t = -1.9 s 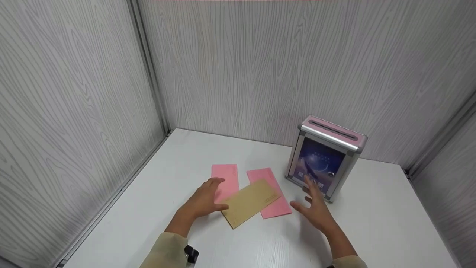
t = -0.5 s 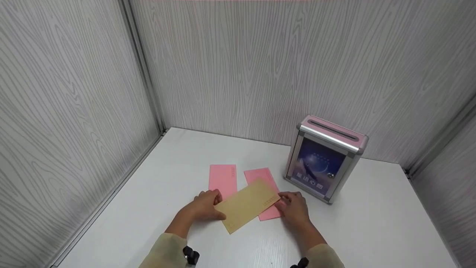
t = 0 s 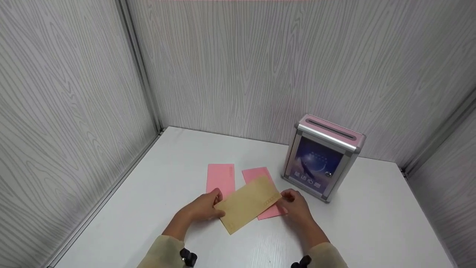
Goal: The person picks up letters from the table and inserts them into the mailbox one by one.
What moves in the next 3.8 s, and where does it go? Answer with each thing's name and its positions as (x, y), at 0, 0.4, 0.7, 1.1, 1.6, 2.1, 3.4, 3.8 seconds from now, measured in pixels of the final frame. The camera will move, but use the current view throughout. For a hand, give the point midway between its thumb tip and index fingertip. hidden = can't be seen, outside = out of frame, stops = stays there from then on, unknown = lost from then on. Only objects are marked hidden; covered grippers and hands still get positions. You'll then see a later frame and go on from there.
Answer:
brown envelope: (248, 204) (250, 205) (254, 206) (264, 200) (270, 198) (273, 203) (294, 174) (302, 156)
left hand: (219, 204) (218, 203) (220, 208) (230, 213) (242, 212) (257, 189) (273, 153) (280, 142)
right hand: (276, 194) (279, 194) (282, 191) (291, 178) (297, 171) (295, 173) (313, 167) (322, 153)

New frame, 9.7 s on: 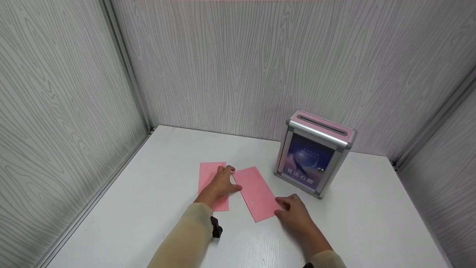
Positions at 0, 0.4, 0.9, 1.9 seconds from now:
left hand: (236, 174) (235, 177) (236, 177) (233, 165)

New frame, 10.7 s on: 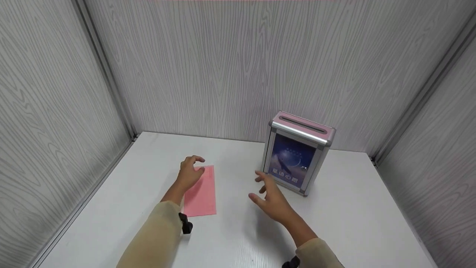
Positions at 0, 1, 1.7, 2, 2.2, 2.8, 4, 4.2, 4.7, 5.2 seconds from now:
pink envelope: (200, 191) (206, 195) (213, 197) (213, 196) (213, 197) (212, 197) (210, 193) (212, 192) (216, 188) (219, 187)
left hand: (202, 160) (196, 176) (197, 180) (195, 179) (194, 177) (192, 176) (187, 165) (188, 164) (196, 156) (199, 156)
right hand: (249, 179) (224, 208) (224, 206) (226, 204) (226, 204) (227, 204) (229, 209) stops

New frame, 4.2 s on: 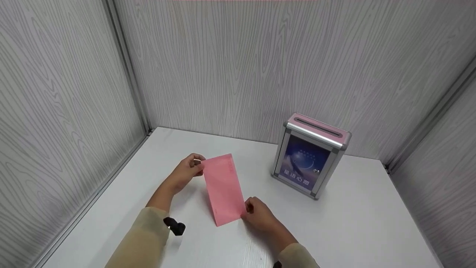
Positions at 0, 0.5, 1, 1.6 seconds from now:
pink envelope: (224, 189) (229, 185) (231, 184) (238, 185)
left hand: (202, 160) (210, 153) (213, 153) (223, 153)

